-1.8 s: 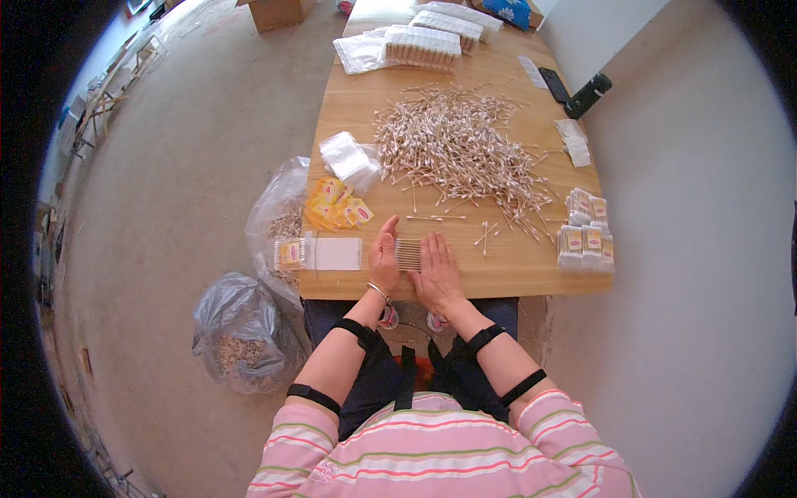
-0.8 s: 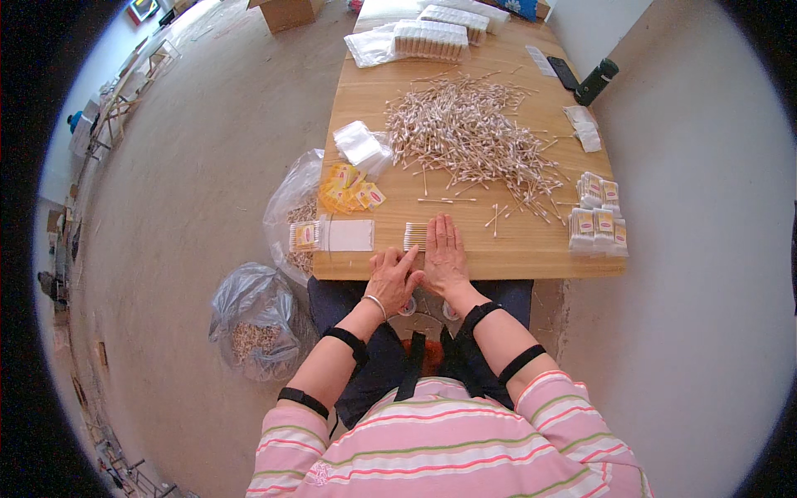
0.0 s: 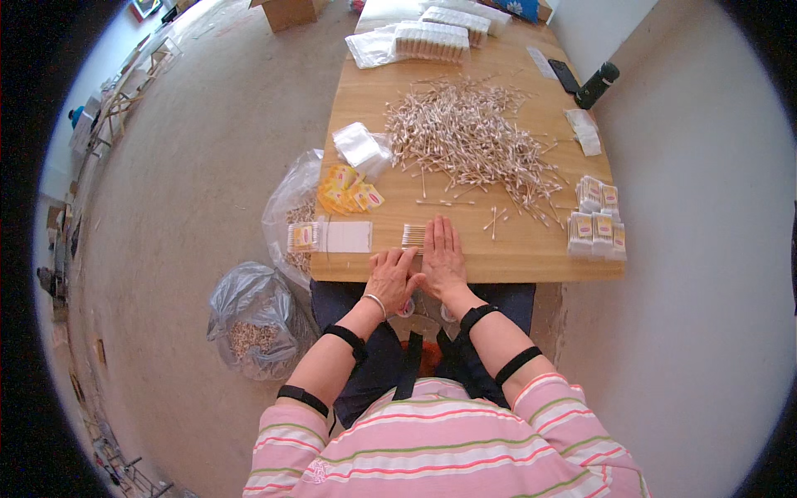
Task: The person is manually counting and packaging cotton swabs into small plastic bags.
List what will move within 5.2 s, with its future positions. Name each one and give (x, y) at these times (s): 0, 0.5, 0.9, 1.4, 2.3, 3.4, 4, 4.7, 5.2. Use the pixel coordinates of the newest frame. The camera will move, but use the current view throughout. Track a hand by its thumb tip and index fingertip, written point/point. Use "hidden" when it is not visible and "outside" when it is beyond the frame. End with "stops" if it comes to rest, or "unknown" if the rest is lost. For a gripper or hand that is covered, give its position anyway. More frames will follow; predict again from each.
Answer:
bunch of cotton swabs: (415, 237) (416, 238) (416, 239) (416, 238) (418, 240) (409, 245) (368, 239) (359, 239) (344, 240)
left hand: (421, 276)/(415, 245) (422, 271)/(414, 244) (423, 266)/(414, 237) (424, 261)/(415, 232) (413, 257)/(406, 224) (400, 232)/(399, 215) (350, 220)/(358, 209) (340, 222)/(349, 211) (320, 222)/(328, 211)

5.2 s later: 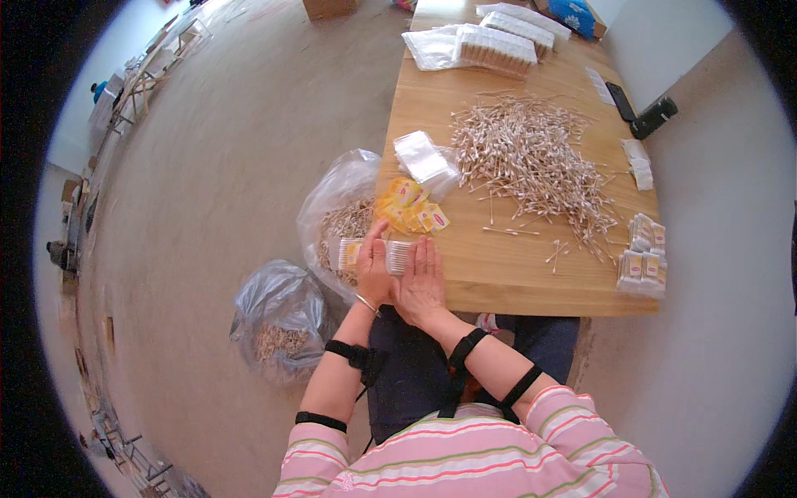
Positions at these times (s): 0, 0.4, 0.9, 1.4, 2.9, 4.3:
bunch of cotton swabs: (400, 258) (392, 256) (382, 255) (375, 253) (358, 254) (358, 254)
bunch of cotton swabs: hidden hidden hidden hidden (516, 233) (487, 254)
left hand: (377, 238)/(385, 225) (357, 240)/(349, 227) (349, 238)/(358, 230) (348, 234)/(360, 228) (407, 250)/(403, 226) (474, 272)/(475, 267)
right hand: (392, 281)/(415, 244) (386, 280)/(412, 242) (377, 283)/(399, 243) (377, 272)/(396, 235) (509, 236)/(518, 227) (502, 256)/(499, 243)

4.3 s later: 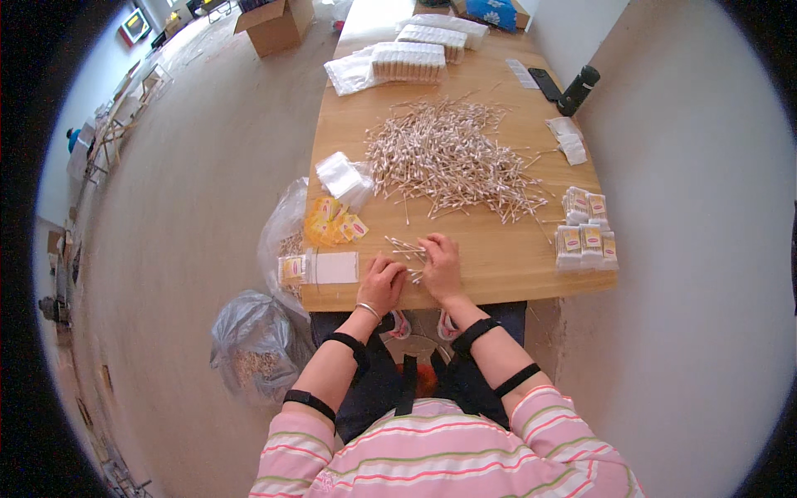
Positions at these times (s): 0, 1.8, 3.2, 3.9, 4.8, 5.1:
left hand: (403, 273)/(403, 268) (400, 301)/(405, 285) (407, 264)/(406, 256) (412, 270)/(405, 248) (415, 265)/(403, 241) (416, 270)/(408, 248)
right hand: (427, 254)/(421, 242) (432, 271)/(436, 263) (463, 245)/(463, 240) (412, 208)/(419, 192) (439, 238)/(438, 225) (440, 230)/(437, 221)

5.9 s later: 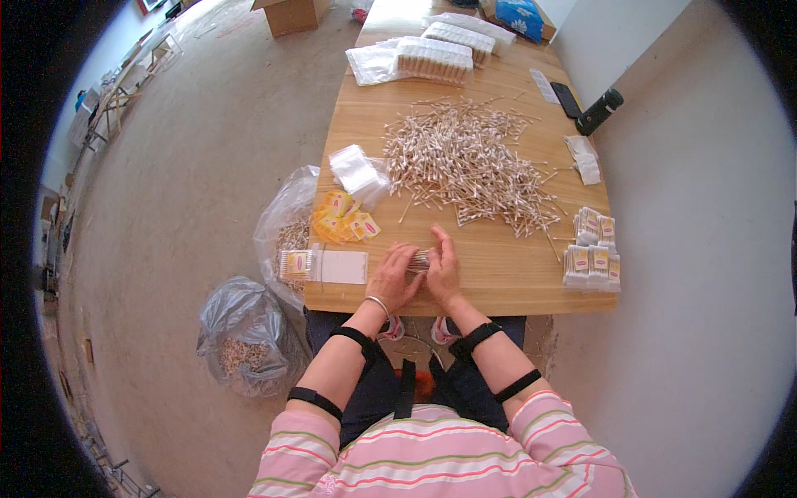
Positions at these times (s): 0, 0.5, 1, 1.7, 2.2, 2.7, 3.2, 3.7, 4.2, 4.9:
bunch of cotton swabs: (418, 260) (408, 273) (408, 272) (404, 261) (411, 262) (409, 261) (405, 262) (406, 265) (407, 267) (400, 268)
left hand: (420, 276)/(416, 249) (391, 251)/(392, 234) (390, 249)/(393, 236) (385, 243)/(390, 234) (385, 249)/(386, 233) (383, 239)/(387, 225) (379, 241)/(384, 226) stops
right hand: (431, 251)/(436, 228) (403, 304)/(418, 262) (401, 300)/(417, 258) (402, 288)/(416, 248) (426, 258)/(440, 232) (419, 252)/(431, 227) (419, 256)/(413, 247) (419, 256)/(413, 249) (425, 258)/(433, 236) (394, 298)/(412, 255)

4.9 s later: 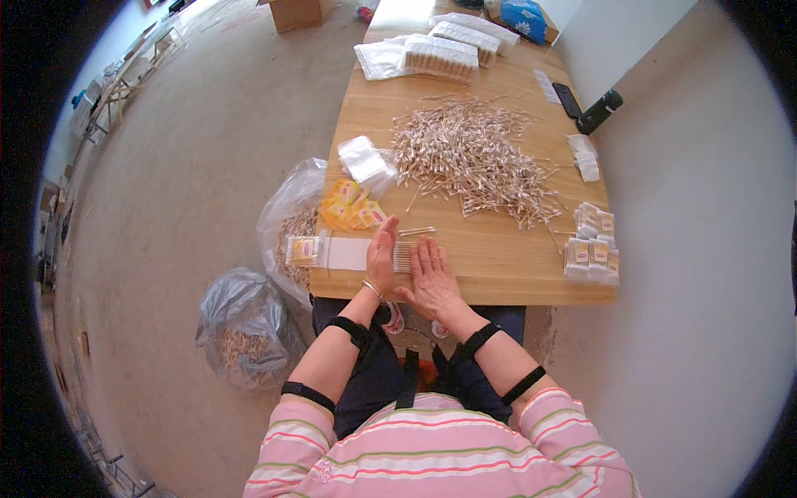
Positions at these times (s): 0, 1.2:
right hand: (398, 288)/(416, 245) (415, 258)/(430, 229)

